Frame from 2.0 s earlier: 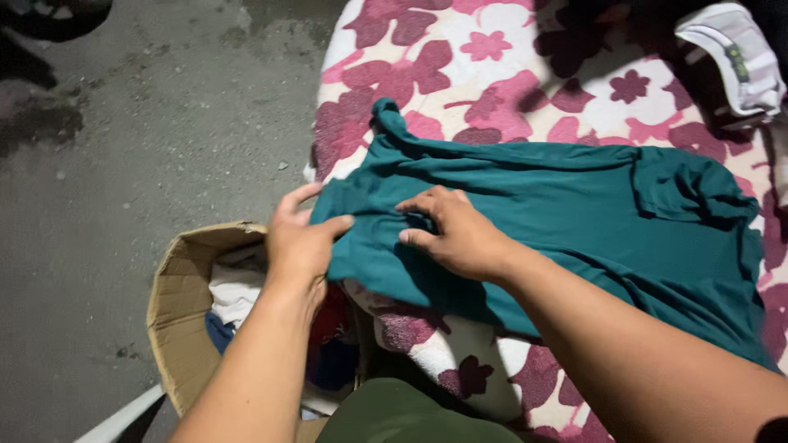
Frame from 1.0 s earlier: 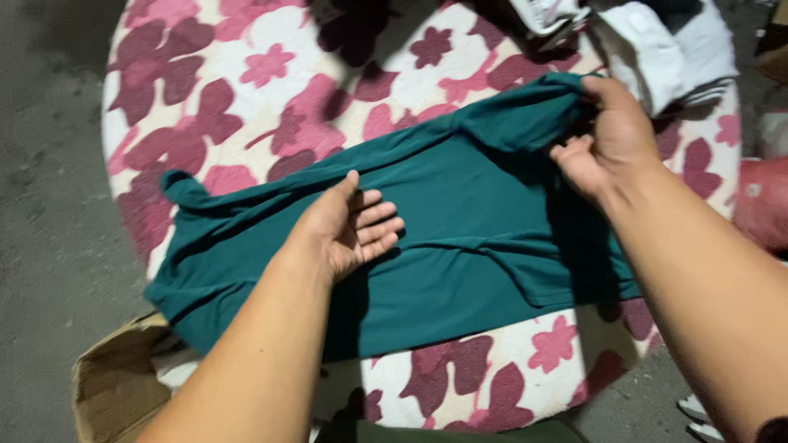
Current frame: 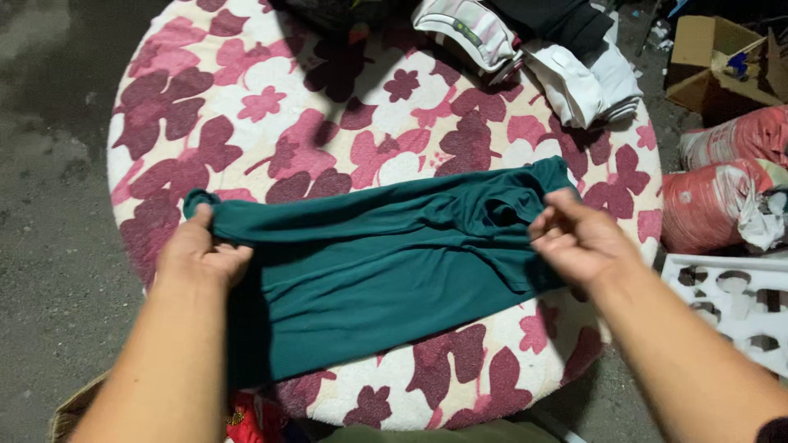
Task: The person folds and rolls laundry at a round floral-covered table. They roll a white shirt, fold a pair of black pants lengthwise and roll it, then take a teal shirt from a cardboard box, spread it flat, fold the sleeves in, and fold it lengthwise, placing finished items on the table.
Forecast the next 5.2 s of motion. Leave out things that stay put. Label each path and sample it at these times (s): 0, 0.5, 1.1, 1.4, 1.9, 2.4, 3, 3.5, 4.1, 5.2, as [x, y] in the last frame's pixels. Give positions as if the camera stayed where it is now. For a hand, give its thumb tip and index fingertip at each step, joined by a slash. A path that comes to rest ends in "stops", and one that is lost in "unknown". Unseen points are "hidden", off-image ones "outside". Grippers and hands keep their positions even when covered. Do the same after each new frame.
teal shirt: [388, 265] [390, 268] [410, 264] [418, 268] [413, 270] [401, 274] [410, 267] [426, 257] [428, 259] [436, 289]
left hand: [202, 204]/[212, 203] [165, 210]/[186, 211] [192, 276]/[211, 261] [157, 308]/[177, 297] [165, 348]/[169, 334] [380, 273]/[383, 256] [502, 235]/[492, 232] [503, 222]/[503, 221] [484, 220]/[478, 208] [203, 311]/[177, 298]
right hand: [555, 194]/[557, 196] [522, 205]/[531, 216] [550, 192]/[559, 192] [590, 205]/[594, 207] [624, 248]/[619, 246] [573, 310]/[573, 311] [607, 196]/[602, 198] [568, 231]/[570, 199] [578, 217]/[583, 228] [365, 295]/[365, 282]

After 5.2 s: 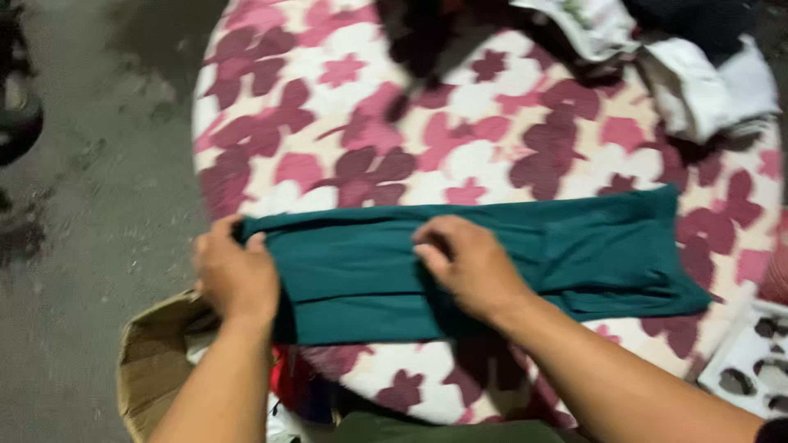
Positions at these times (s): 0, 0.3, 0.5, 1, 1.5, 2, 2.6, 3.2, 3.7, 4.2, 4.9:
teal shirt: [486, 258] [424, 278] [401, 280] [376, 319] [361, 324] [365, 315] [361, 317] [407, 263] [427, 254] [410, 312] [440, 249]
left hand: [258, 237]/[237, 220] [213, 244]/[209, 249] [193, 265]/[211, 269] [238, 295]/[258, 300] [253, 290]/[241, 292] [263, 299]/[251, 293] [254, 294]/[247, 286] [276, 300]/[257, 274] [292, 301]/[284, 280] [292, 303]/[274, 251] [289, 310]/[261, 226]
right hand: [418, 248]/[419, 236] [268, 300]/[241, 246] [261, 313]/[236, 256] [252, 266]/[200, 230] [209, 241]/[229, 212] [234, 233]/[223, 237] [225, 233]/[201, 240] [247, 247]/[268, 234] [275, 236]/[289, 218] [279, 219]/[300, 232] [288, 217]/[300, 228]

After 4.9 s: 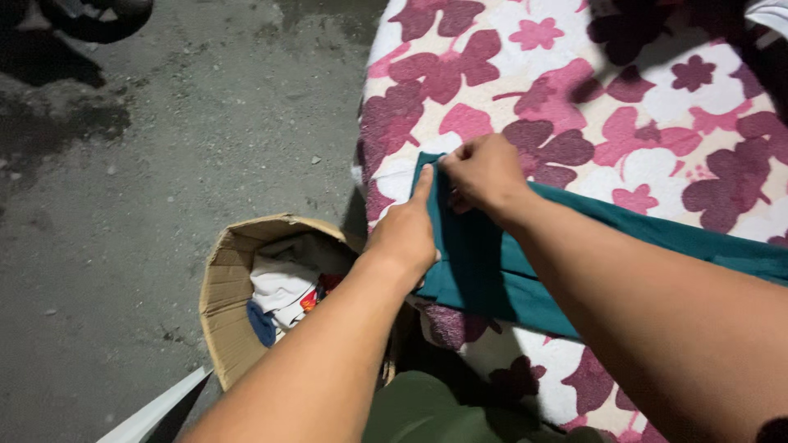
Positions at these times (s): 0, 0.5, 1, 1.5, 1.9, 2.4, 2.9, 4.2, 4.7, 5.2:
teal shirt: [622, 240] [618, 249] [610, 240] [608, 238] [648, 253] [645, 264] [673, 257] [682, 264] [671, 254] [689, 261]
left hand: [427, 253]/[424, 160] [423, 254]/[412, 157] [439, 254]/[402, 212] [433, 246]/[404, 215] [447, 259]/[449, 212] [460, 233]/[461, 203] [489, 204]/[501, 149] [517, 180]/[547, 118] [510, 226]/[525, 165] [494, 187]/[539, 186]
right hand: [443, 161]/[448, 175] [465, 155]/[463, 162] [418, 171]/[462, 158] [409, 186]/[466, 152] [466, 162]/[464, 167] [498, 184]/[497, 177] [450, 257]/[493, 226] [476, 264]/[483, 266] [480, 280]/[509, 301] [483, 251]/[532, 244]

